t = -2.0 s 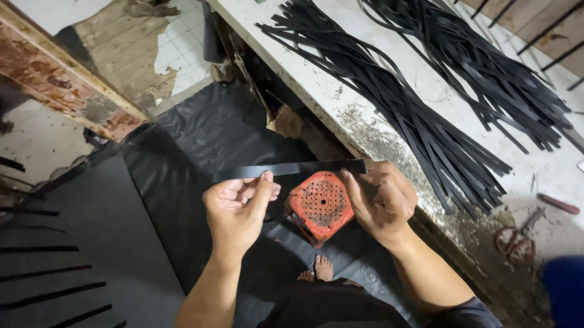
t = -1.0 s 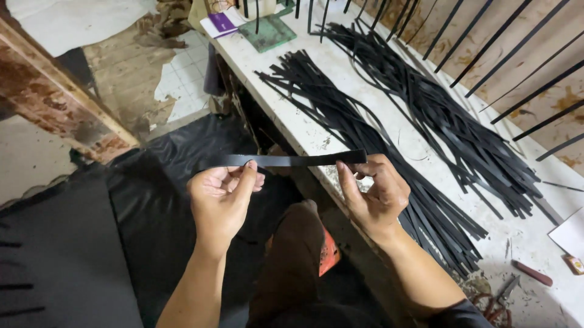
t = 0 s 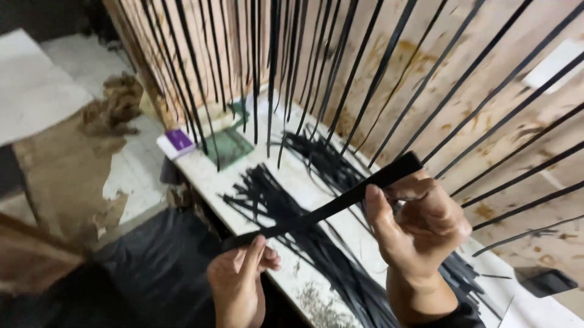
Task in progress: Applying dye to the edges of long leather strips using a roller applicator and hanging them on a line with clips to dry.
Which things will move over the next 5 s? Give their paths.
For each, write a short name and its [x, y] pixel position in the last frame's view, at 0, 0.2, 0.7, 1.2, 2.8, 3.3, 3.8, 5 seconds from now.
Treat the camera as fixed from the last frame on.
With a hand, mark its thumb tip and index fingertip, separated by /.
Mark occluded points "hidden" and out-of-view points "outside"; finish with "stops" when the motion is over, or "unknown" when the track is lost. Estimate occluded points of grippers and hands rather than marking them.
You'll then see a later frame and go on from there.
long black leather strip: [292, 225] [302, 178] [334, 94] outside outside outside outside outside
left hand: [259, 237]/[267, 258] [267, 202]/[276, 214] [284, 148]/[304, 169] [361, 22]/[336, 78] outside outside outside outside
right hand: [374, 185]/[386, 203] [424, 95]/[440, 115] outside unknown

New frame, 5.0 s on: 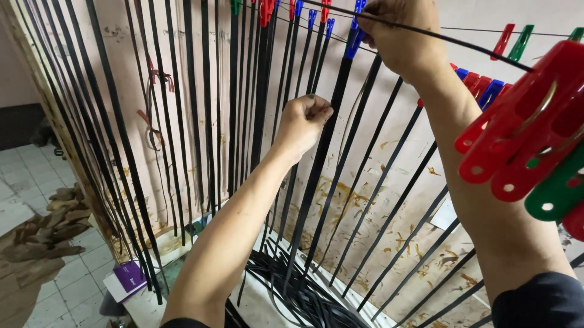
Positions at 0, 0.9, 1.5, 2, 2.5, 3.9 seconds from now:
long black leather strip: [318, 164] [311, 175] [292, 173] [287, 178] [275, 198] hidden
blue plastic clip: [354, 38] [346, 41] [318, 36] [311, 33] [309, 29] hidden
left hand: [331, 112]/[333, 109] [319, 125]/[322, 108] [292, 136]/[296, 121] [288, 137]/[289, 120] [286, 141]/[277, 120] outside
right hand: [359, 20]/[357, 23] [343, 27]/[361, 42] [313, 17]/[334, 23] [305, 10]/[325, 24] [316, 37]/[320, 19] outside

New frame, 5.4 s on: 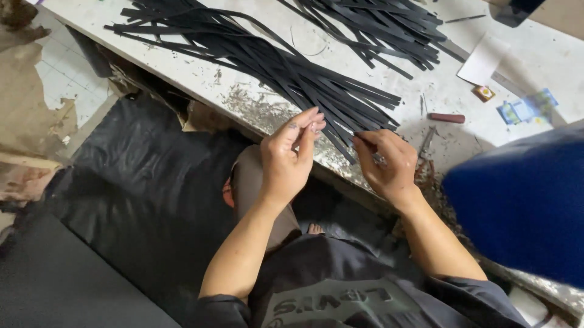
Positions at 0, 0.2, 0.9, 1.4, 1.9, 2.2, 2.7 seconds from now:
long black leather strip: hidden hidden hidden hidden [362, 97] [390, 59] [417, 61]
left hand: [312, 125]/[318, 109] [319, 130]/[323, 115] [356, 90]/[355, 94] [350, 58]/[348, 68] [370, 39]/[372, 41] [392, 48]/[401, 39] [423, 66]/[434, 58]
right hand: [356, 137]/[356, 134] [357, 140]/[357, 137] [336, 120]/[339, 120] [319, 115]/[323, 111] [350, 101]/[357, 96] [384, 75]/[391, 60] [427, 80]/[445, 65]

